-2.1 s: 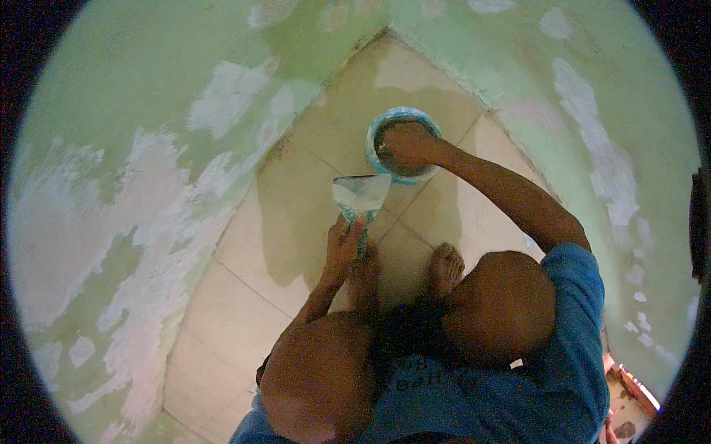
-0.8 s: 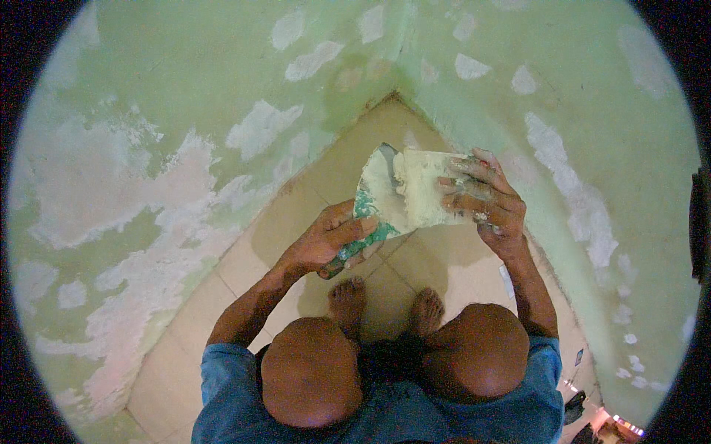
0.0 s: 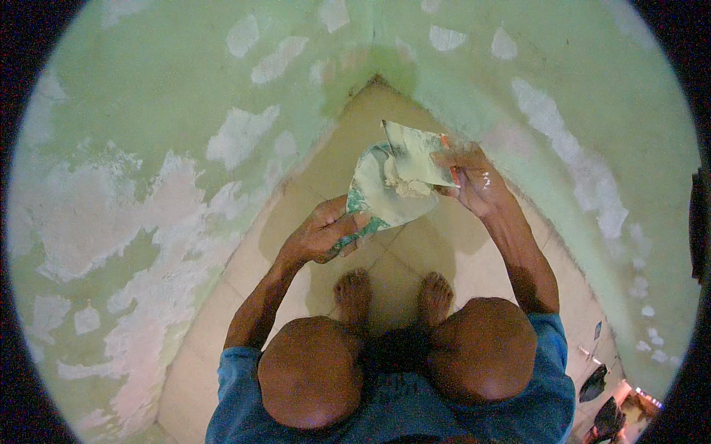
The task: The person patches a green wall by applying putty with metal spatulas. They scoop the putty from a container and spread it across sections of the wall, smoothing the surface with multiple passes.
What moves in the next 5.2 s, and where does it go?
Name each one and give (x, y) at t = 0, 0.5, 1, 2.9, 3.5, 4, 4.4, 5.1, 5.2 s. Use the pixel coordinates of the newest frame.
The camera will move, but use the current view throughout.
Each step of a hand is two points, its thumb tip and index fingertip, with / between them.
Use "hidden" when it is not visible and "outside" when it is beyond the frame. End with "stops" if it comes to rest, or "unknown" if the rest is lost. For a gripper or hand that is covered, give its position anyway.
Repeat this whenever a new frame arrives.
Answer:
wide putty knife with green handle: (378, 200) (367, 184) (375, 196) (410, 215) (410, 219) (385, 204) (391, 175) (325, 170) (339, 174)
flat metal scraper with orange edge: (421, 155) (432, 181) (450, 176) (453, 188) (453, 191) (453, 194) (560, 251) hidden hidden
left hand: (365, 217)/(368, 221) (354, 202)/(358, 206) (363, 211)/(371, 216) (393, 231)/(390, 229) (392, 236)/(393, 231) (382, 216)/(385, 214) (376, 207)/(374, 200) (311, 202)/(311, 185) (332, 211)/(328, 193)
right hand: (442, 162)/(437, 153) (438, 182)/(439, 177) (445, 190)/(442, 179) (468, 184)/(454, 162) (427, 218)/(424, 199) (463, 224)/(448, 207) (556, 265)/(554, 252) unknown

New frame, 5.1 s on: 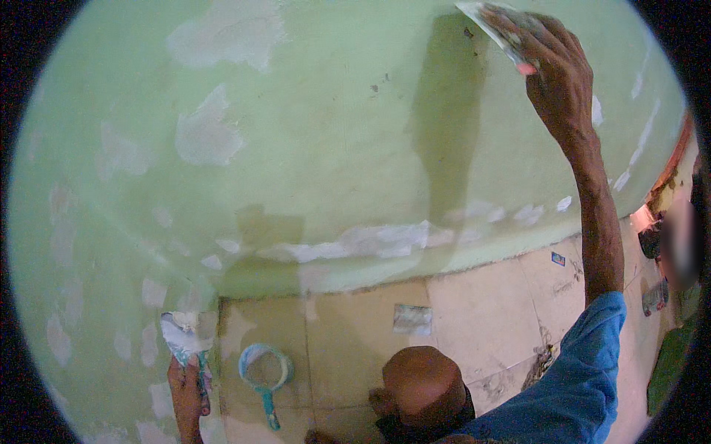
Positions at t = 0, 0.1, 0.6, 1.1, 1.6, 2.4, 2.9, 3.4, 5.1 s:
flat metal scraper with orange edge: (497, 33) (488, 29) (517, 33) (528, 96) (522, 60) (444, 92) (450, 122) (452, 89) (436, 46)
right hand: (536, 53)/(493, 13) (528, 44)/(480, 8) (545, 49)/(511, 9) (543, 98)/(535, 92) (524, 79)/(514, 46) (454, 121)/(452, 77) (455, 143)/(446, 101) (450, 105)/(460, 67) (446, 75)/(455, 25)

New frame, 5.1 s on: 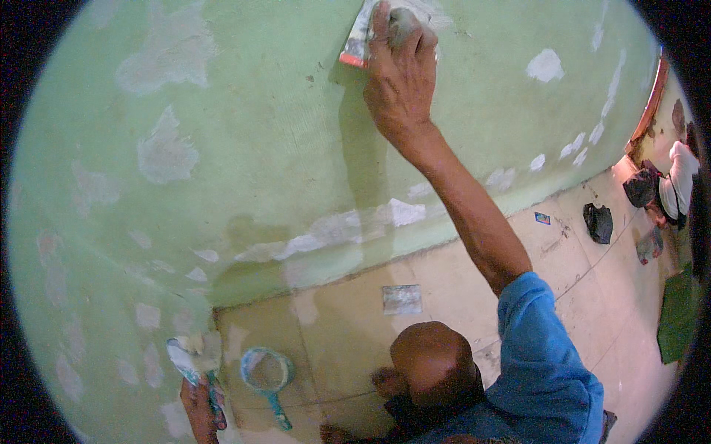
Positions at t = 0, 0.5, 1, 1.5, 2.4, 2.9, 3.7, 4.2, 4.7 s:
wide putty knife with green handle: (197, 362) (199, 363) (198, 365) (200, 366) (202, 368) (203, 370) (208, 373) stops
flat metal scraper with orange edge: (369, 31) (398, 83) (375, 83) (405, 71) (464, 66) (437, 17) (364, 148) (360, 166) (354, 77)
left hand: (202, 377)/(204, 376) (204, 378)/(206, 376) (204, 379)/(205, 376) (203, 380)/(203, 376) (203, 386)/(201, 381) (216, 389)/(211, 381) stops
right hand: (386, 57)/(383, 7) (404, 106)/(405, 59) (392, 96)/(378, 55) (413, 88)/(406, 46) (472, 85)/(457, 57) (431, 53)/(426, 17) (376, 159)/(347, 134) (374, 165)/(348, 139) (366, 116)/(336, 80)

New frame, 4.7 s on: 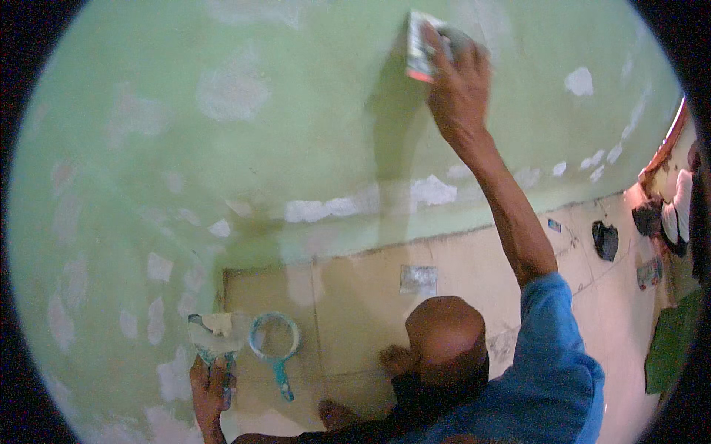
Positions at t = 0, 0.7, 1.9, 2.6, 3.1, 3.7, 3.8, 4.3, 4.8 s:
flat metal scraper with orange edge: (429, 48) (449, 73) (530, 49) (545, 9) (522, 25) outside outside outside outside
right hand: (431, 88)/(412, 45) (453, 102)/(438, 64) (531, 75)/(533, 42) (557, 33)/outside (527, 45)/(517, 11) (558, 6)/outside (556, 15)/outside (516, 25)/outside (527, 31)/outside

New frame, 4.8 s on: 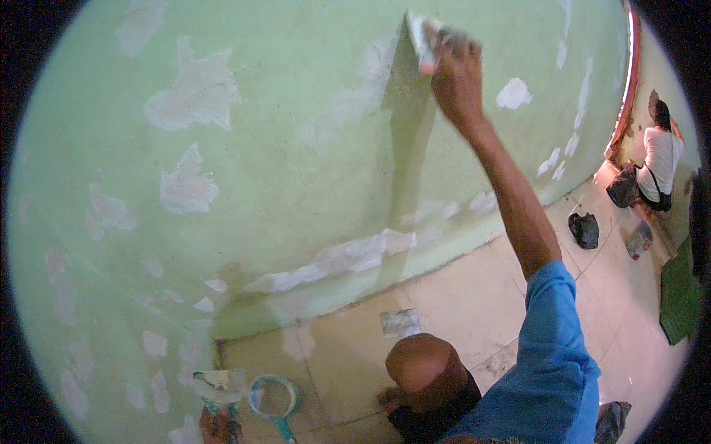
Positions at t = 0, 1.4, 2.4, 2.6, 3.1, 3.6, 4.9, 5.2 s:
wide putty knife with green handle: (220, 394) (215, 407) (222, 416) (225, 419) (225, 411) (223, 409) (289, 360) (298, 363)
flat metal scraper with orange edge: (424, 41) (496, 148) (448, 280) (483, 135) (480, 136) (460, 216) (376, 235) (370, 240)
left hand: (222, 416)/(213, 402) (222, 416)/(220, 411) (228, 431)/(215, 424) (225, 430)/(215, 426) (223, 427)/(212, 421) (224, 428)/(214, 417) (281, 376)/(290, 367) (290, 377)/(301, 372)
right hand: (436, 72)/(420, 38) (505, 158)/(509, 156) (464, 273)/(456, 276) (484, 157)/(483, 153) (483, 151)/(481, 145) (468, 217)/(451, 210) (397, 241)/(385, 228) (391, 241)/(382, 226)

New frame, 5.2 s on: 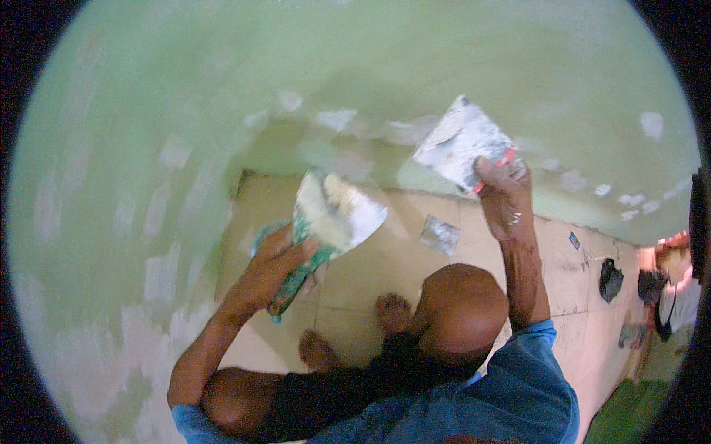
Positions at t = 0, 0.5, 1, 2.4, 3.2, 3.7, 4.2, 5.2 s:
wide putty knife with green handle: (330, 225) (331, 204) (279, 219) stops
flat metal scraper with orange edge: (465, 144) (403, 193) (561, 123) (568, 28) (589, 51) (558, 26) (619, 51) (568, 22)
left hand: (316, 237)/(326, 235) (333, 221)/(340, 216) (282, 241)/(287, 230) (270, 234)/(276, 229) (273, 234)/(279, 229) (270, 236)/(276, 232) stops
right hand: (485, 158)/(482, 139) (422, 231)/(393, 203) (561, 138)/(566, 125) (550, 52)/(572, 22) (572, 71)/(590, 46) (545, 46)/(558, 11) (604, 67)/(619, 46) (582, 54)/(571, 14)

